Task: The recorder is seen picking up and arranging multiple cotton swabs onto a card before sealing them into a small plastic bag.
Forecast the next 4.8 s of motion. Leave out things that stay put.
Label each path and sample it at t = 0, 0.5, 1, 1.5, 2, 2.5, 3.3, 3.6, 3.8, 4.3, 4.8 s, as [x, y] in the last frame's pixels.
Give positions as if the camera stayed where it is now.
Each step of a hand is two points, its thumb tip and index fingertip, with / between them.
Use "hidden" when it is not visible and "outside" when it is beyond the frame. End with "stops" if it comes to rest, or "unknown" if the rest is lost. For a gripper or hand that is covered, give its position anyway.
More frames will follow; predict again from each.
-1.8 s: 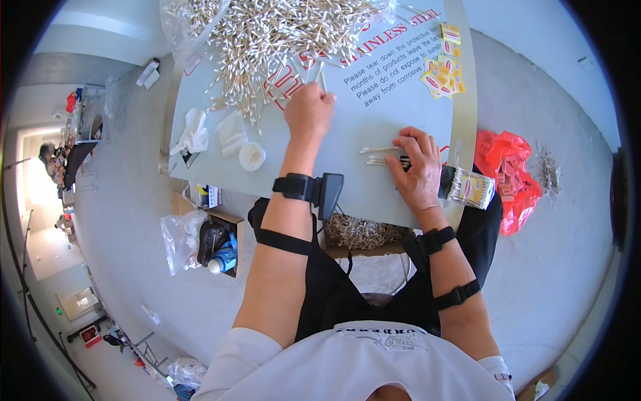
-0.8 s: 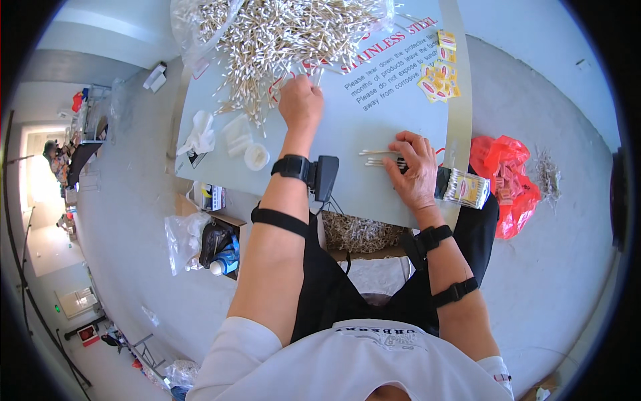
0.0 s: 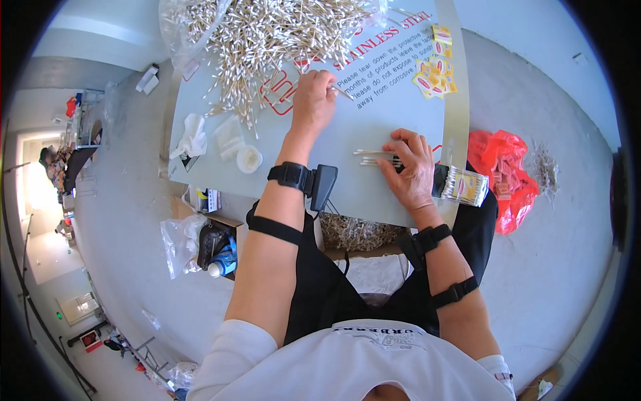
small bunch of cotton swabs: [340, 91] [328, 98] [334, 101] [324, 106] [320, 108] [342, 120] [342, 128] [343, 128] [343, 129] [351, 126] [343, 125]
left hand: [330, 91]/[330, 83] [304, 97]/[305, 96] [316, 92]/[320, 87] [276, 110]/[282, 99] [288, 100]/[293, 90] [280, 104]/[283, 100] [322, 112]/[320, 108] [317, 162]/[317, 156] [309, 119]/[305, 103] [336, 113]/[332, 109] [325, 100]/[325, 92]

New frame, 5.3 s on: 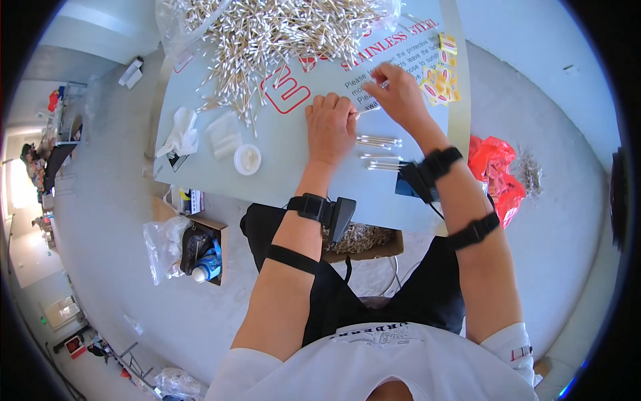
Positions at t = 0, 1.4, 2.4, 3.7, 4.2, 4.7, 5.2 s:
row of cotton swabs: [385, 162] [385, 162] [399, 177] [398, 169] [398, 171] [404, 171] [403, 170]
left hand: [354, 116]/[351, 115] [376, 137]/[371, 108] [387, 198]/[387, 140] [387, 140]/[389, 134] [384, 126]/[386, 127] [385, 146]/[381, 121] [386, 189]/[395, 142]
right hand: [365, 88]/[373, 81] [394, 107]/[391, 103] [443, 155]/[433, 135] [399, 192]/[405, 183] [403, 194]/[408, 194] [425, 164]/[433, 147] [417, 182]/[425, 151]

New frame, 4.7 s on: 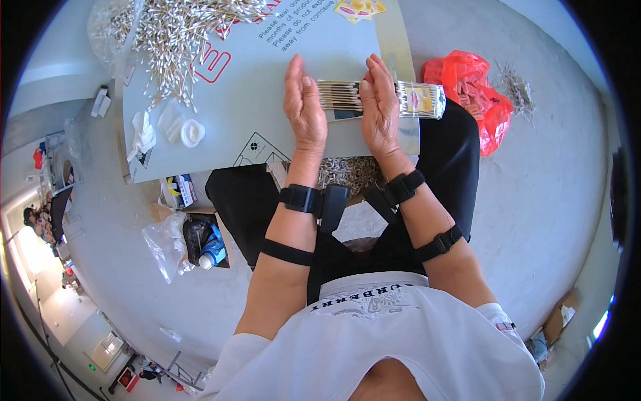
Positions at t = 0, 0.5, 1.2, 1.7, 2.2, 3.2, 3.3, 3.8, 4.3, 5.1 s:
small clear swab bag with yellow label: [421, 100] [421, 100] [421, 100] [421, 100] [421, 100] [408, 99] [408, 99] [409, 98] [424, 99] [438, 101]
row of cotton swabs: [340, 95] [342, 96] [351, 98] [348, 99] [348, 99] [360, 99] [366, 99] [397, 98] [391, 99] hidden
left hand: [309, 77]/[301, 56] [333, 122]/[323, 71] [359, 124]/[332, 80] [358, 127]/[332, 82] [338, 84]/[320, 60] [362, 123]/[346, 79] unknown
right hand: [362, 83]/[368, 64] [363, 104]/[359, 70] [374, 92]/[374, 71] [366, 105]/[363, 87] [369, 77]/[370, 61] [414, 93]/[416, 72] [413, 94]/[413, 75] [409, 94]/[409, 76] [431, 86]/[413, 89] [407, 99]/[412, 97]

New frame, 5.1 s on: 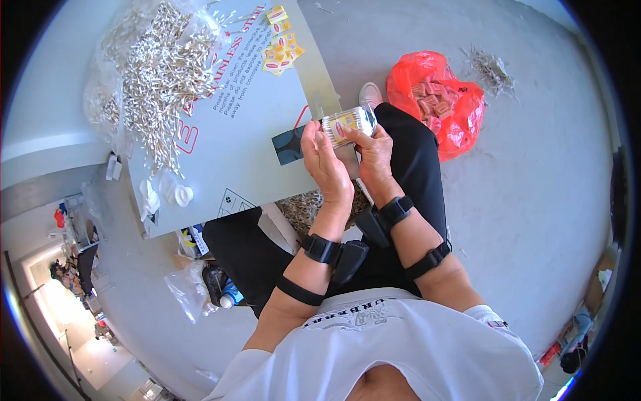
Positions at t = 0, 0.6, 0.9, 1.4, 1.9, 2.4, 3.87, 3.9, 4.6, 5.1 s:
small clear swab bag with yellow label: [349, 125] [358, 122] [359, 123] [357, 124] [343, 128] [337, 131] [360, 122] [360, 122] [365, 120] [361, 124]
left hand: [316, 133]/[312, 120] [305, 125]/[318, 116] [309, 115]/[315, 112] [313, 132]/[318, 125] [315, 132]/[319, 124] [313, 131]/[315, 124] [301, 125]/[316, 118] [298, 128]/[314, 121] [368, 149]/[348, 112] [330, 128]/[331, 109]
right hand: [345, 126]/[353, 122] [337, 132]/[341, 122] [336, 132]/[341, 122] [381, 124]/[365, 88] [362, 122]/[352, 115] [347, 122]/[332, 107] [354, 120]/[361, 103] [355, 121]/[362, 104] [362, 116]/[361, 114] [359, 120]/[361, 116]

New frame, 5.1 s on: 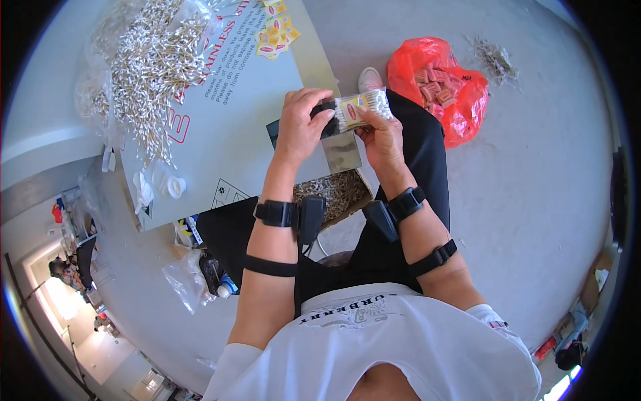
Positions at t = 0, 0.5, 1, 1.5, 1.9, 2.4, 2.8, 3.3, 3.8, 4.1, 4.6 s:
left hand: [329, 114]/[330, 94] [342, 116]/[342, 102] [343, 109]/[340, 96] [312, 117]/[322, 109] [299, 112]/[313, 109] [314, 101]/[331, 97] [310, 106]/[326, 103] [308, 92]/[329, 94] [313, 98]/[326, 97] [314, 99]/[325, 96] [333, 109]/[331, 99]
right hand: [360, 106]/[361, 102] [346, 109]/[351, 102] [354, 105]/[357, 100] [356, 102]/[360, 98] [369, 94]/[368, 94] [348, 104]/[355, 95] [380, 108]/[370, 71] [366, 101]/[361, 98] [359, 103]/[357, 98] [364, 107]/[355, 96] [386, 104]/[379, 92]

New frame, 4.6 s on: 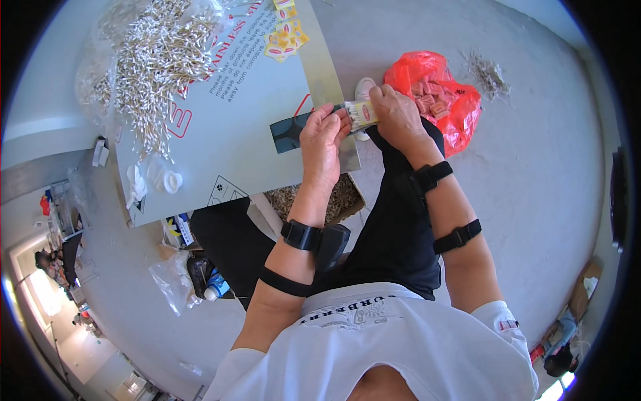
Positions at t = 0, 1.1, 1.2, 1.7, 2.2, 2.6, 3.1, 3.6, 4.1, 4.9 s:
small clear swab bag with yellow label: [365, 113] [407, 114] [395, 124] [327, 148] [325, 152] [324, 154] [316, 154] [311, 157] [305, 156] [302, 161]
left hand: [334, 113]/[332, 105] [370, 120]/[379, 98] [366, 132]/[382, 114] [314, 161]/[309, 159] [313, 160]/[322, 147] [320, 167]/[328, 149] [304, 162]/[301, 157] [305, 166]/[299, 162] [295, 163]/[290, 165] [302, 166]/[299, 154]
right hand: [383, 112]/[377, 100] [416, 91]/[409, 92] [394, 99]/[385, 102] [338, 121]/[333, 123] [334, 142]/[329, 134] [337, 143]/[334, 141] [329, 155]/[322, 144] [327, 160]/[325, 152] [323, 155]/[321, 151] [311, 165]/[310, 157]

